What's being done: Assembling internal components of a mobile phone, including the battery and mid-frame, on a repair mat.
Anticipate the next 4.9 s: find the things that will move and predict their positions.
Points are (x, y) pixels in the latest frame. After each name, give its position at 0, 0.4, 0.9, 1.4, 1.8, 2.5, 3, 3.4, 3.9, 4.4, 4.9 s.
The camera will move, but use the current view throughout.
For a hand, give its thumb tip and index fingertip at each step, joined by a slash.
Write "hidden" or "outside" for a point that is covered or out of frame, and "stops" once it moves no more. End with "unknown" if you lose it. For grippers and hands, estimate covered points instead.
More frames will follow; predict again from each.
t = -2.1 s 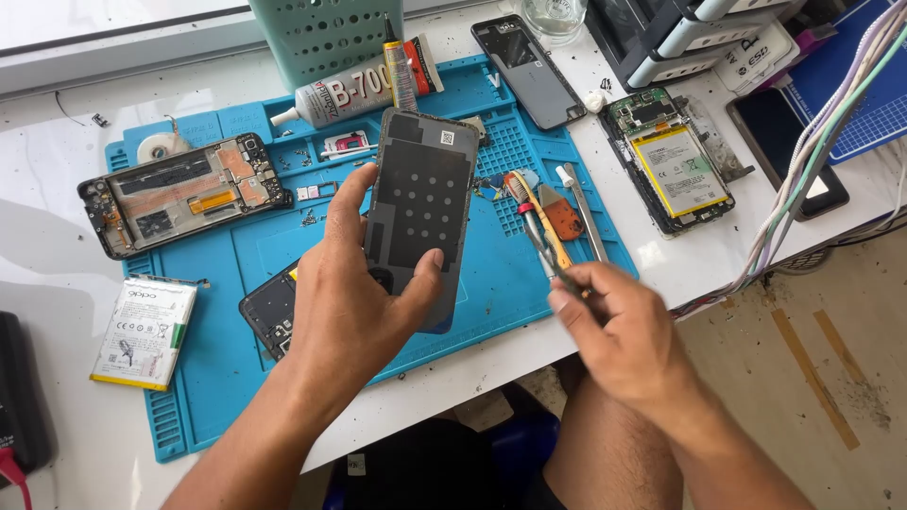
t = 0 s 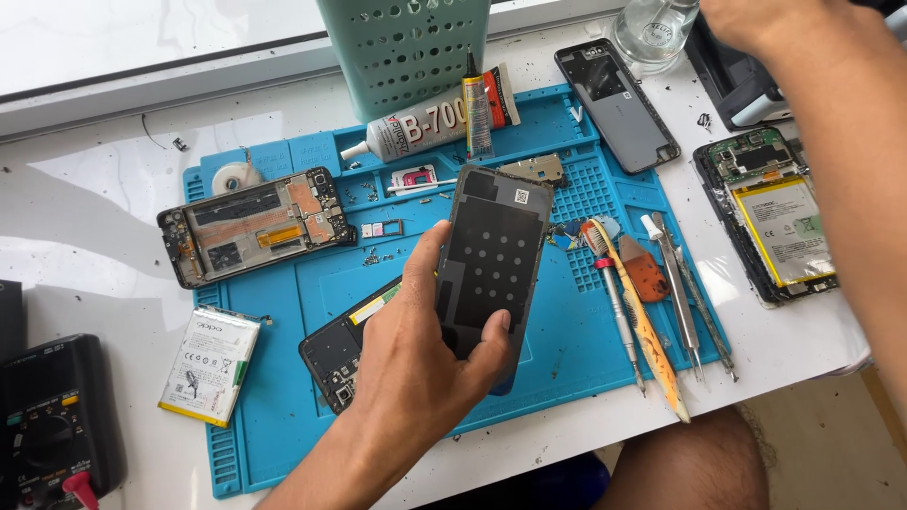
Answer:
dark phone back cover with dotted pad: (490, 276) (493, 282) (497, 296) (513, 320) (496, 319) (500, 319) (500, 321) (499, 318) (501, 320) (519, 347) (519, 361)
small white cleaning wad: hidden hidden hidden hidden (563, 367) (596, 359) (571, 373) (550, 371) (539, 400) (609, 380) (543, 381)
left hand: (501, 321)/(441, 223) (504, 326)/(443, 225) (506, 335)/(455, 237) (518, 353)/(480, 260) (502, 355)/(472, 266) (507, 357)/(472, 260) (509, 356)/(473, 259) (508, 351)/(466, 252) (509, 353)/(468, 253) (525, 375)/(498, 284) (528, 386)/(491, 297)
right hand: (689, 1)/outside (689, 33)/(691, 9) unknown

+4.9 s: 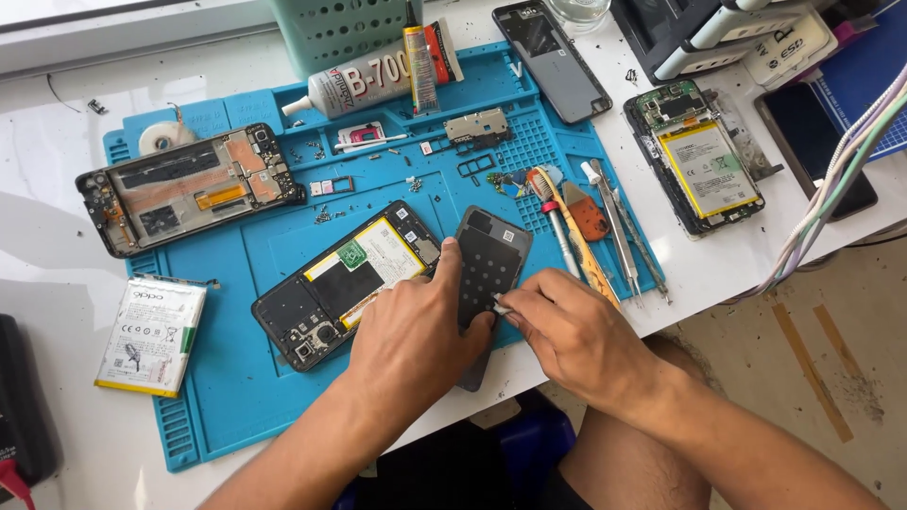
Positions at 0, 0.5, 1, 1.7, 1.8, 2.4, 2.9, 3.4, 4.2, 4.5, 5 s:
dark phone back cover with dotted pad: (479, 295) (482, 296) (484, 296) (488, 307) (488, 308) (490, 306) (487, 300) (350, 275) stops
small white cleaning wad: (502, 306) (504, 300) (548, 258) (521, 296) (513, 302) (519, 293) (519, 277) (454, 256) (373, 280) (375, 278) (398, 252)
left hand: (489, 316)/(448, 238) (489, 314)/(448, 236) (490, 314)/(449, 237) (482, 316)/(475, 257) (483, 317)/(475, 256) (491, 317)/(477, 254) (486, 316)/(477, 257) (351, 291)/(330, 202) (363, 284)/(324, 225) stops
right hand: (514, 312)/(503, 294) (513, 301)/(509, 294) (555, 262)/(546, 252) (521, 309)/(522, 294) (514, 313)/(515, 300) (519, 303)/(522, 297) (519, 285)/(518, 288) (457, 263)/(461, 255) (376, 284)/(373, 277) (378, 286)/(377, 276) (397, 263)/(398, 255)

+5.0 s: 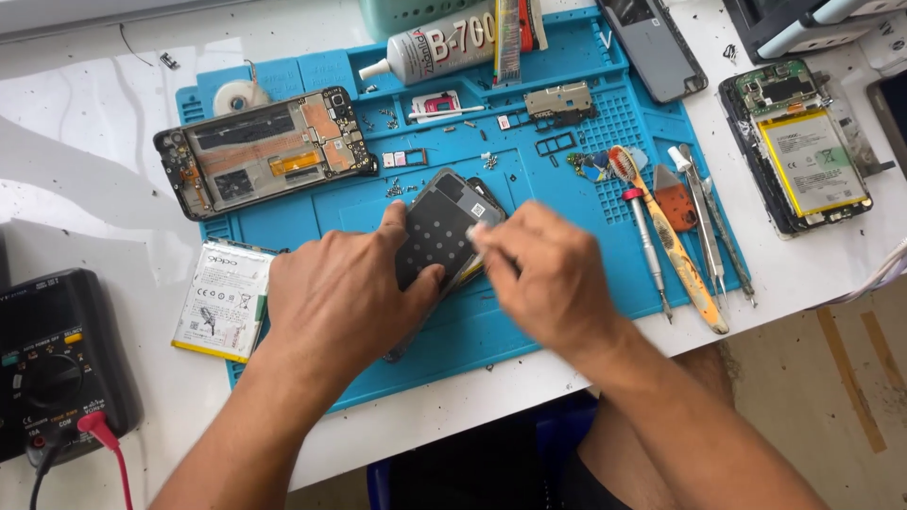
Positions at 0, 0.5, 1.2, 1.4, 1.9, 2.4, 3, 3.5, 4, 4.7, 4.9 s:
small white cleaning wad: (478, 234) (478, 238) (473, 245) (461, 259) (467, 250) (454, 264) (458, 264) (479, 233) (483, 225) (482, 233) (495, 222)
right hand: (475, 245)/(477, 237) (473, 251)/(474, 239) (477, 250)/(474, 235) (468, 272)/(458, 246) (474, 263)/(472, 253) (461, 274)/(465, 265) (464, 274)/(471, 270) (484, 242)/(493, 249) (485, 233)/(496, 238) (482, 244)/(493, 244) (496, 230)/(508, 240)

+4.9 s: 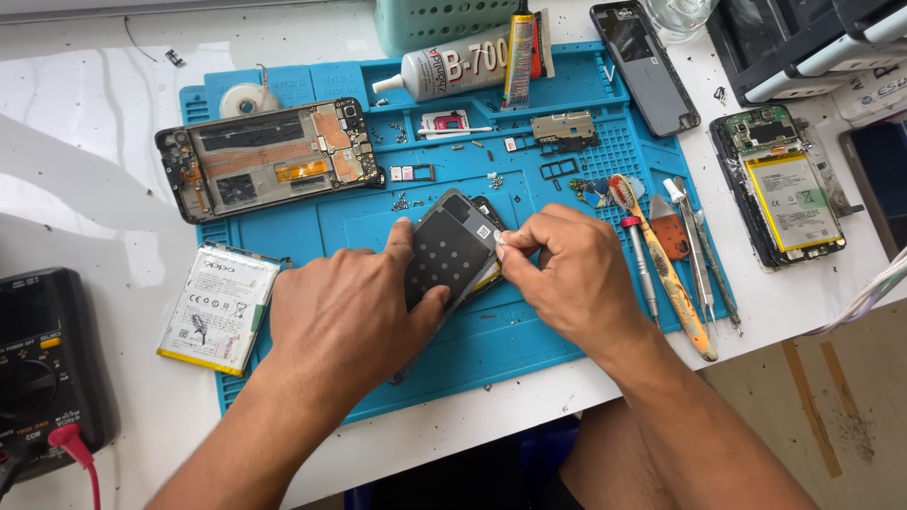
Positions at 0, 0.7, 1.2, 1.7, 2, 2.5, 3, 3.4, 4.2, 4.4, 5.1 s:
dark phone back cover with dotted pad: (431, 278) (432, 276) (430, 276) (431, 274) (423, 278) (405, 275) (408, 282) stops
small white cleaning wad: (500, 241) (495, 244) (475, 267) (497, 236) (531, 226) (543, 255) (477, 280) (488, 269) (497, 260) stops
left hand: (444, 287)/(403, 218) (444, 288)/(402, 220) (445, 287)/(402, 219) (445, 288)/(403, 220) (435, 295)/(398, 227) (418, 297)/(383, 237) (438, 293)/(390, 228) stops
right hand: (501, 249)/(513, 260) (496, 251)/(507, 256) (488, 273)/(483, 261) (510, 243)/(511, 243) (532, 235)/(528, 228) (553, 267)/(529, 245) (475, 286)/(477, 270) (493, 269)/(485, 263) (497, 261)/(496, 255) (493, 266)/(494, 260) (491, 267)/(493, 264)

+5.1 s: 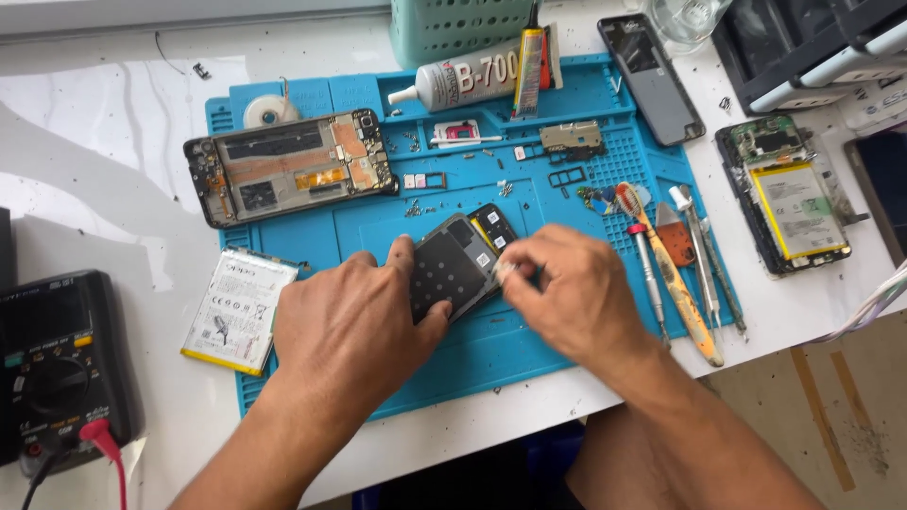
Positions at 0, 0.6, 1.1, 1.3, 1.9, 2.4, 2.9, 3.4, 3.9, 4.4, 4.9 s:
small white cleaning wad: (505, 271) (499, 276) (495, 281) (493, 279) (496, 277) (523, 268) (502, 275) (491, 254) (504, 265) (492, 258) (515, 249)
left hand: (444, 305)/(402, 244) (443, 306)/(400, 246) (445, 307)/(401, 246) (443, 307)/(401, 247) (443, 307)/(401, 245) (436, 311)/(401, 258) (436, 310)/(399, 267) (436, 310)/(402, 253) (436, 310)/(398, 270) (437, 310)/(400, 269) (442, 315)/(396, 221)
right hand: (497, 277)/(498, 274) (503, 277)/(499, 273) (499, 279)/(499, 276) (501, 280)/(499, 280) (498, 282)/(503, 285) (524, 267)/(528, 268) (501, 274)/(499, 266) (492, 252)/(492, 247) (503, 265)/(501, 260) (495, 258)/(496, 253) (517, 249)/(518, 248)

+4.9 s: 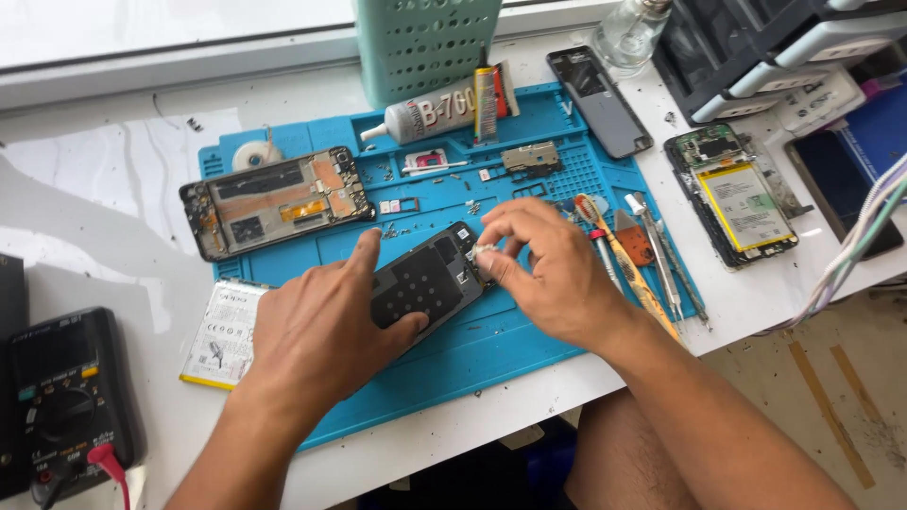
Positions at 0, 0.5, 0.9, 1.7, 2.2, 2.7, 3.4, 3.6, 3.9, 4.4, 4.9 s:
dark phone back cover with dotted pad: (400, 295) (454, 274) (378, 233) (381, 242) (390, 241) (387, 236) (394, 242) (389, 244) (387, 243) (382, 240) (379, 239)
small white cleaning wad: (480, 254) (536, 244) (510, 268) (450, 287) (444, 272) (447, 270) (454, 277) (450, 289) (453, 280) (453, 290) (455, 280)
left hand: (420, 320)/(374, 238) (400, 311)/(419, 209) (448, 267)/(443, 253) (407, 277)/(400, 303) (407, 280)/(392, 308) (408, 279)/(397, 303) (406, 279)/(395, 300) (404, 279)/(394, 302) (405, 280)/(394, 303) stops
right hand: (482, 253)/(483, 253) (533, 247)/(534, 243) (507, 270)/(501, 266) (457, 288)/(452, 283) (451, 267)/(444, 266) (453, 273)/(452, 268) (457, 274)/(455, 270) (452, 284)/(453, 278) (457, 277)/(452, 270) (463, 283)/(453, 275) (463, 274)/(451, 268)

